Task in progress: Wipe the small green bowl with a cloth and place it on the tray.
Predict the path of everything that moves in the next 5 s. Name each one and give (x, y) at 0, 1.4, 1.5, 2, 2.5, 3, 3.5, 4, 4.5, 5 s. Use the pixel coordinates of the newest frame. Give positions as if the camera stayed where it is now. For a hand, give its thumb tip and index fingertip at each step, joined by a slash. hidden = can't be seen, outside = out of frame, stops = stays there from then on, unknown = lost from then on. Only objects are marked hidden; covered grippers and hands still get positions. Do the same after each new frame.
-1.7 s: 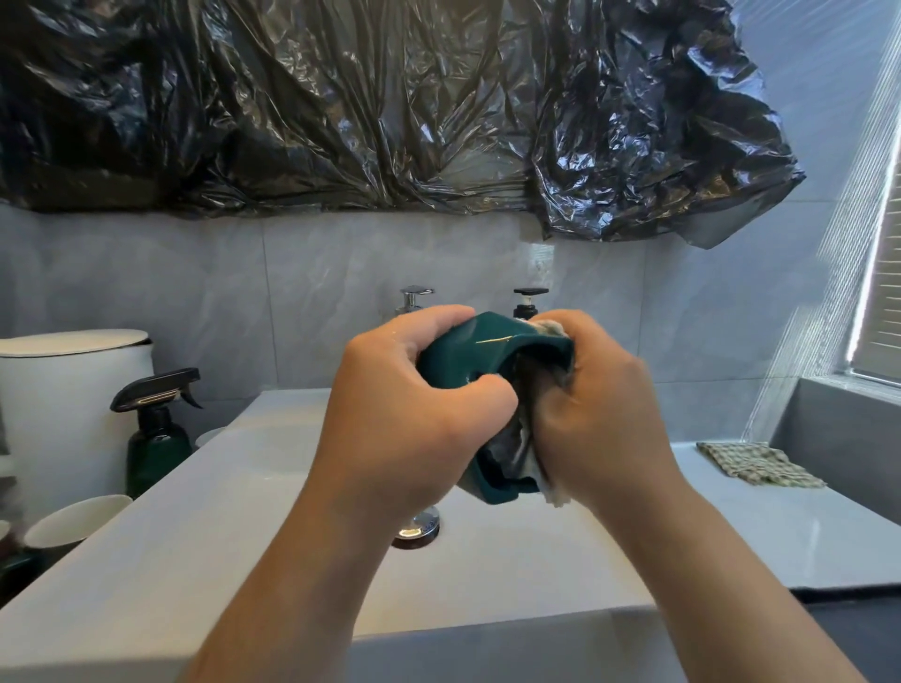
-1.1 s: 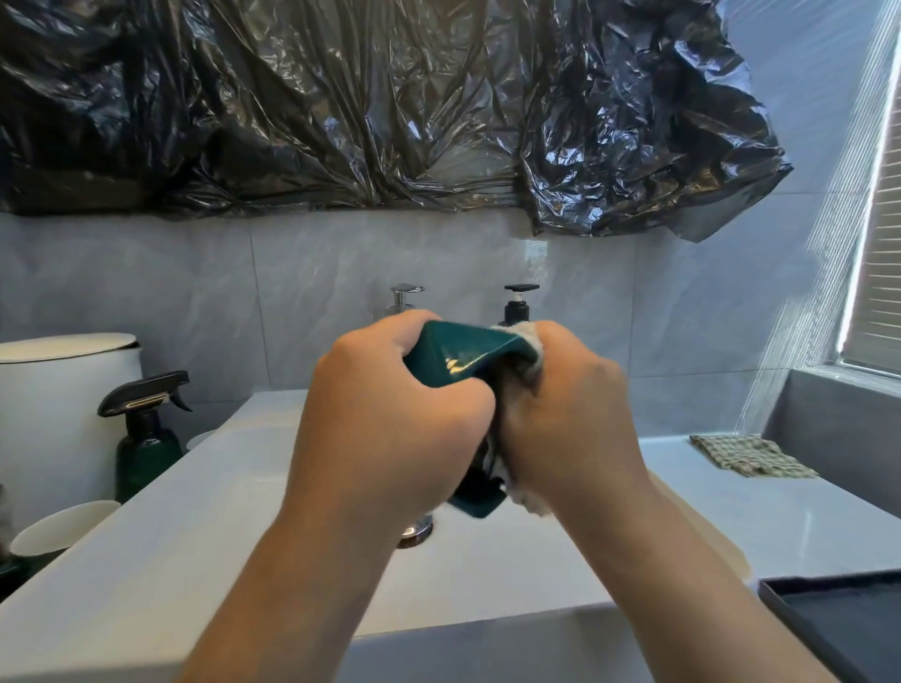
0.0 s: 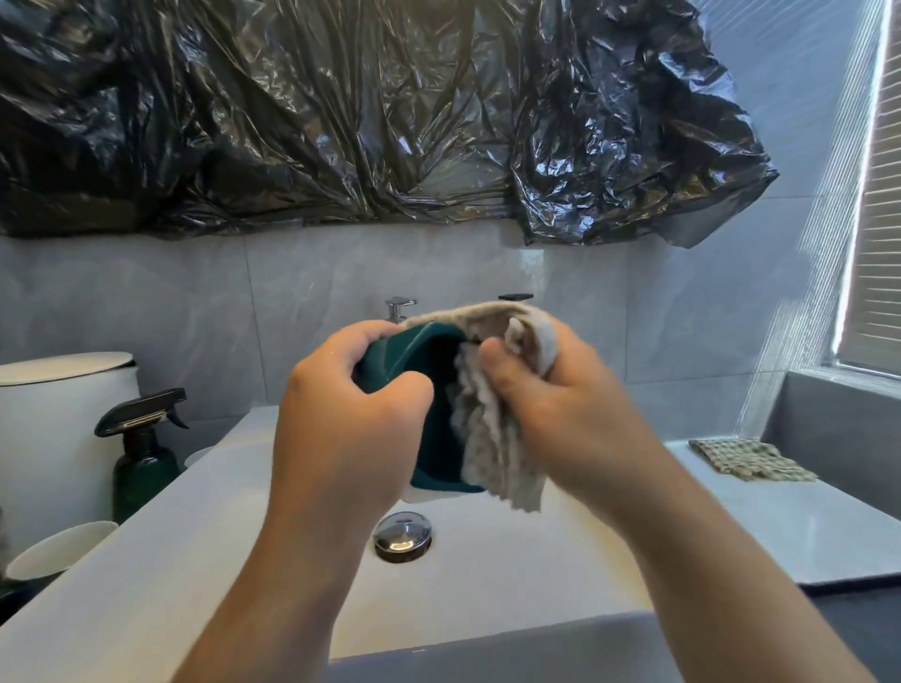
small dark green faceted bowl: (422, 406) (436, 454) (440, 448) (434, 414) (464, 451) (456, 434) (420, 403) (395, 399) (419, 403) (409, 388)
beige dotted wiping cloth: (500, 408) (578, 450) (618, 401) (515, 463) (502, 371) (512, 371) (504, 421) (495, 382) (539, 385) (515, 452)
left hand: (413, 390)/(438, 343) (433, 416)/(422, 426) (426, 400)/(413, 422) (430, 370)/(422, 377) (461, 423)/(468, 399) (445, 417)/(467, 391) (399, 381)/(408, 374) (403, 330)/(395, 365) (407, 338)/(406, 367) (409, 333)/(407, 351)
right hand: (476, 343)/(468, 335) (582, 347)/(596, 361) (643, 294)/(637, 301) (470, 363)/(501, 346) (482, 396)/(435, 351) (470, 395)/(443, 372) (463, 393)/(459, 409) (476, 338)/(470, 331) (520, 326)/(534, 359) (507, 348)/(431, 373)

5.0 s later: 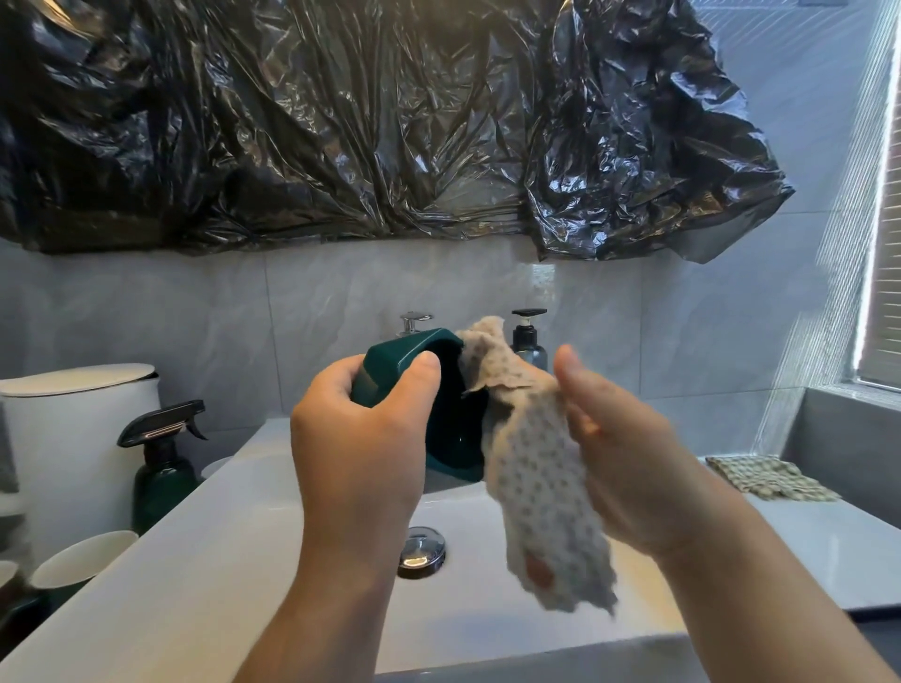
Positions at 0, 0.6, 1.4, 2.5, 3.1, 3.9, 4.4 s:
small dark green faceted bowl: (429, 406) (489, 440) (467, 409) (451, 407) (462, 422) (426, 407) (473, 460)
beige dotted wiping cloth: (538, 472) (551, 448) (531, 459) (509, 467) (517, 461) (508, 445) (542, 398)
left hand: (431, 351)/(427, 368) (516, 421)/(497, 381) (483, 423)/(482, 394) (463, 420)/(468, 365) (471, 420)/(485, 384) (414, 396)/(412, 392) (501, 444)/(497, 404)
right hand: (529, 368)/(454, 392) (517, 417)/(514, 425) (507, 413)/(501, 418) (482, 441)/(467, 441) (504, 419)/(495, 427) (479, 448)/(452, 428) (502, 433)/(496, 428)

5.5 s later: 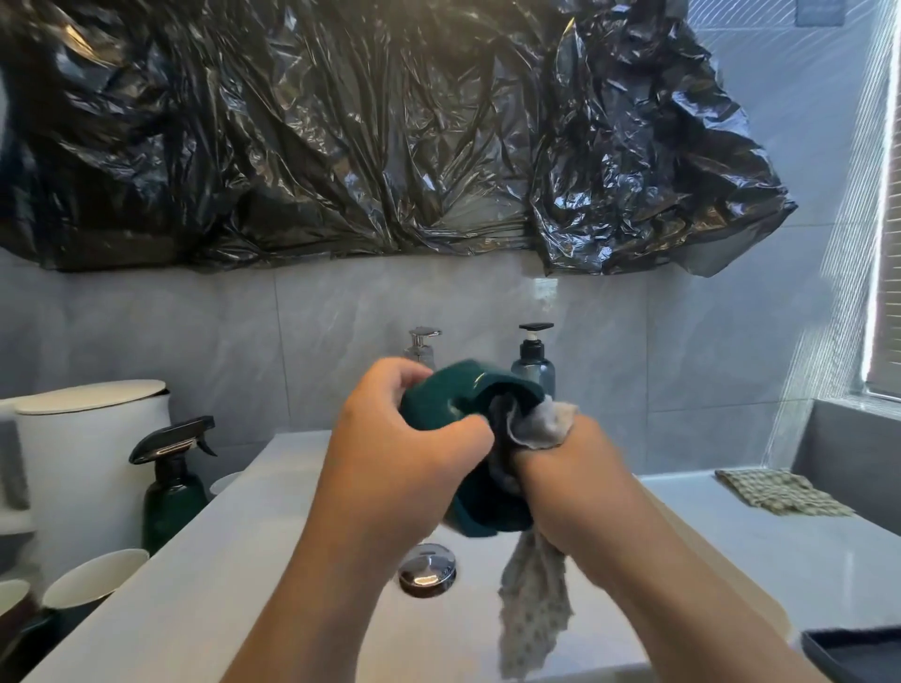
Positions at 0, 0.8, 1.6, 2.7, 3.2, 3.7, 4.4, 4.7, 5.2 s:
small dark green faceted bowl: (476, 444) (476, 434) (480, 442) (467, 412) (483, 441) (469, 432) (495, 457) (481, 420) (506, 433)
beige dotted wiping cloth: (532, 514) (533, 490) (538, 490) (532, 444) (563, 432) (522, 517) (559, 528) (527, 472) (562, 477)
left hand: (484, 433)/(468, 384) (487, 429)/(498, 375) (488, 435)/(497, 395) (495, 419)/(488, 390) (519, 427)/(492, 413) (480, 404)/(470, 410) (462, 389)/(479, 401) (439, 397)/(436, 365) (453, 401)/(452, 339)
right hand: (500, 453)/(483, 457) (499, 435)/(482, 420) (521, 479)/(492, 460) (490, 421)/(471, 418) (518, 424)/(501, 425) (498, 444)/(500, 466) (590, 364)/(483, 378) (556, 394)/(499, 359) (618, 358)/(512, 341)

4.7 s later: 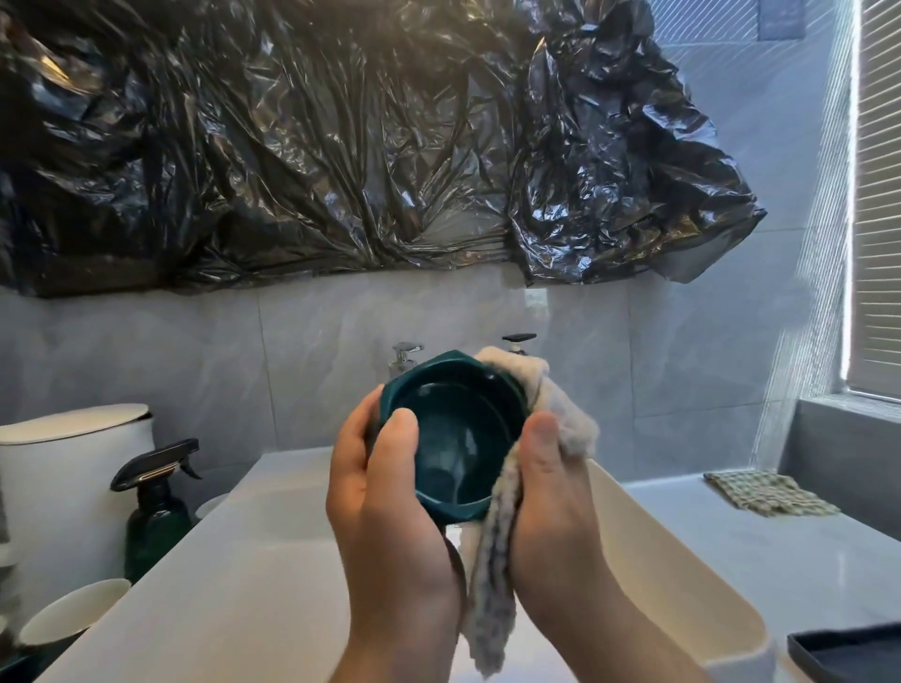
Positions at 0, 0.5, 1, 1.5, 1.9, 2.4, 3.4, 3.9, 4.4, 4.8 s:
small dark green faceted bowl: (453, 438) (474, 452) (483, 462) (383, 452) (388, 508) (203, 456) (198, 447) (263, 419) outside hidden
beige dotted wiping cloth: (507, 486) (542, 489) (551, 483) (485, 554) (516, 554) (299, 437) (304, 457) (316, 455) stops
left hand: (411, 416)/(409, 384) (418, 422)/(421, 359) (469, 432)/(469, 415) (354, 406)/(353, 416) (348, 460)/(367, 469) (170, 422)/(182, 433) (165, 422)/(184, 430) (220, 376)/(269, 410) (845, 505)/outside outside
right hand: (524, 410)/(471, 376) (578, 374)/(484, 357) (561, 376)/(480, 373) (475, 407)/(480, 492) (494, 538)/(488, 546) (303, 405)/(302, 411) (313, 447)/(318, 451) (319, 354)/(306, 417) outside unknown

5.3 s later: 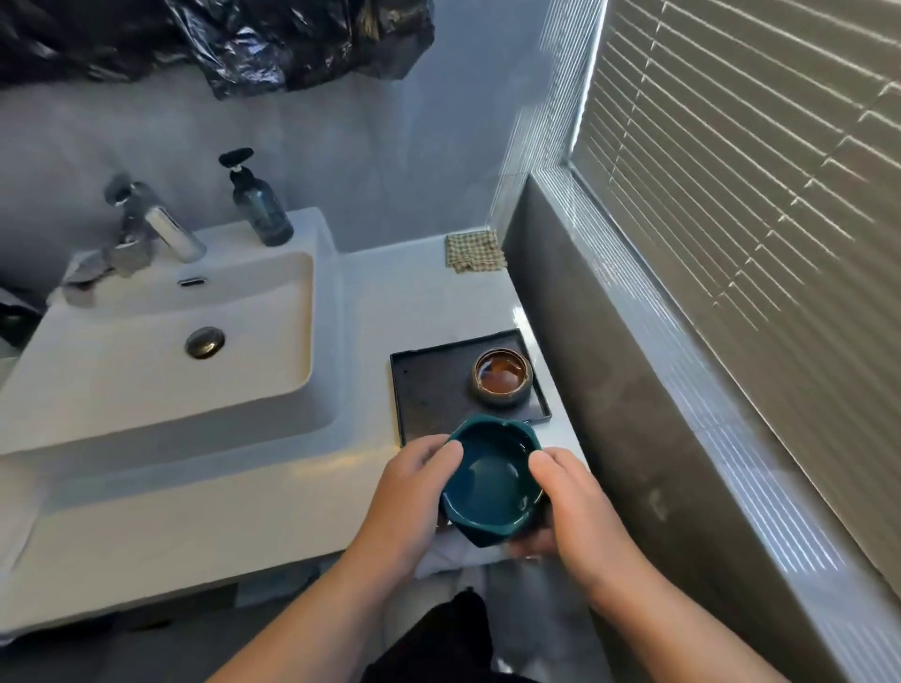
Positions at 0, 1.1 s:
small dark green faceted bowl: (493, 479) (438, 386)
left hand: (461, 440)/(481, 447) (414, 385)/(410, 404)
right hand: (522, 453)/(506, 462) (460, 380)/(457, 383)

